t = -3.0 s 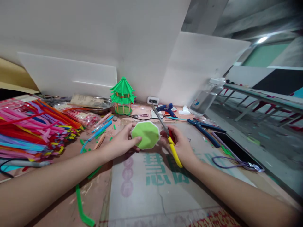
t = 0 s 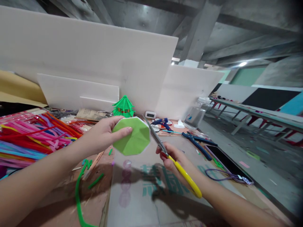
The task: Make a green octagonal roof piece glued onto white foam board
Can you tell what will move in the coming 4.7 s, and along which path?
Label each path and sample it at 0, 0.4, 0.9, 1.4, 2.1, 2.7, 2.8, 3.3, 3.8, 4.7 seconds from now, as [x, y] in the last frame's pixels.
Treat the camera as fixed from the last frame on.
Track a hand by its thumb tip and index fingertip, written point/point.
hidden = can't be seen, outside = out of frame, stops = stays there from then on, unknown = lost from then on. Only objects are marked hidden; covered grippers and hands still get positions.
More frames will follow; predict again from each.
green paper octagon on white foam board: [131, 136] [129, 136] [130, 138] [129, 138] [128, 135] [128, 136] [128, 136] [127, 134] [134, 136] [136, 144]
scissors with yellow and red handles: [169, 158] [169, 157] [170, 157] [170, 157] [169, 157] [169, 157] [169, 157] [170, 154] [171, 152] [165, 150]
left hand: [134, 130]/[132, 130] [132, 129]/[132, 130] [134, 131]/[134, 130] [132, 130]/[133, 131] [131, 128]/[132, 128] [131, 129]/[132, 129] [131, 129]/[131, 129] [130, 127]/[131, 127] [135, 134]/[136, 130] [135, 139]/[136, 137]
right hand: [163, 162]/[159, 156] [162, 162]/[159, 157] [164, 163]/[159, 157] [161, 163]/[160, 158] [166, 163]/[157, 156] [163, 164]/[159, 157] [162, 164]/[159, 158] [164, 159]/[158, 154] [159, 156]/[162, 141] [158, 157]/[161, 146]

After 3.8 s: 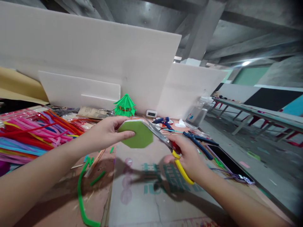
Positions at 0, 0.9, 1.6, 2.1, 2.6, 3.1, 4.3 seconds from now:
green paper octagon on white foam board: [135, 134] [138, 142] [140, 146] [140, 146] [140, 146] [140, 145] [142, 151]
scissors with yellow and red handles: [172, 150] [166, 149] stops
left hand: [137, 132]/[137, 128] [136, 138]/[137, 135] [137, 143]/[139, 141] [136, 144]/[139, 141] [136, 143]/[139, 141] [136, 143]/[139, 140] [137, 148]/[140, 149]
right hand: [161, 154]/[163, 139] [159, 156]/[162, 144] [161, 156]/[163, 145] stops

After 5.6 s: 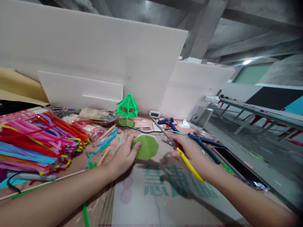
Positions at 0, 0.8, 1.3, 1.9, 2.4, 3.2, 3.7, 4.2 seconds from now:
scissors with yellow and red handles: [175, 146] [171, 149] stops
right hand: [168, 149]/[168, 143] [166, 154]/[168, 146] [165, 156]/[168, 148] [166, 157]/[168, 147] [166, 155]/[168, 146] [165, 158]/[167, 148] stops

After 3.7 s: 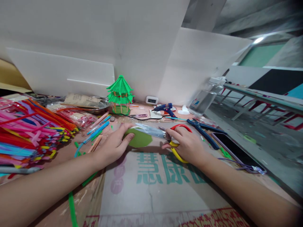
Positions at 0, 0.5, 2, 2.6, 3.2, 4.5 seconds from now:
scissors with yellow and red handles: [168, 137] [167, 137] [167, 137] [168, 138] [168, 137] [179, 131]
left hand: [132, 133]/[136, 128] [132, 131]/[135, 128] [132, 134]/[137, 128] [132, 137]/[135, 134] [131, 132]/[134, 127] unknown
right hand: [162, 145]/[165, 134] [161, 146]/[164, 133] [161, 146]/[164, 134] [162, 145]/[165, 134] [161, 145]/[164, 134] [168, 133]/[169, 127]

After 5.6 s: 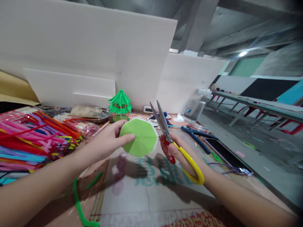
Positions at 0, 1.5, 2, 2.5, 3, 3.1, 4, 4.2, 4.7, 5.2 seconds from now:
green paper octagon on white foam board: [139, 137] [133, 131] [131, 132] [131, 134] [131, 137] [131, 137] [132, 137] [137, 151] [137, 150] [135, 136]
scissors with yellow and red handles: [172, 143] [171, 148] [170, 150] [169, 151] [168, 151] [168, 151] [170, 144] [169, 144] [168, 145] [171, 145]
left hand: [137, 135]/[137, 129] [134, 133]/[135, 121] [131, 132]/[133, 124] [131, 134]/[133, 125] [130, 136]/[134, 126] [130, 137]/[135, 127] [133, 137]/[133, 130] [139, 144]/[139, 140] [140, 143]/[139, 138] [136, 132]/[133, 130]
right hand: [168, 145]/[161, 141] [168, 151]/[159, 145] [165, 157]/[160, 151] [162, 157]/[158, 150] [167, 157]/[158, 151] [167, 159]/[158, 152] [167, 148]/[161, 144] [166, 147]/[160, 145] [161, 147]/[158, 142] [163, 146]/[160, 141]

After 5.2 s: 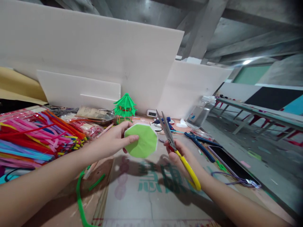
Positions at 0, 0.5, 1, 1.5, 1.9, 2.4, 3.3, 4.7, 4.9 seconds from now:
green paper octagon on white foam board: [141, 140] [137, 132] [136, 134] [137, 135] [138, 136] [142, 146] [136, 142] [137, 146] [137, 146]
scissors with yellow and red handles: [176, 151] [176, 157] [177, 157] [178, 157] [177, 156] [175, 151] [165, 153] [167, 151] [167, 151]
left hand: [141, 136]/[138, 134] [137, 131]/[135, 128] [136, 131]/[136, 127] [137, 132]/[137, 128] [138, 132]/[138, 129] [142, 143]/[142, 139] [135, 142]/[136, 137] [134, 145]/[136, 140] [134, 145]/[136, 140]
right hand: [167, 152]/[164, 147] [170, 160]/[164, 153] [174, 164]/[165, 155] [178, 164]/[163, 154] [175, 164]/[164, 155] [166, 154]/[164, 148] [158, 157]/[160, 147] [160, 156]/[164, 151] [159, 156]/[164, 151]

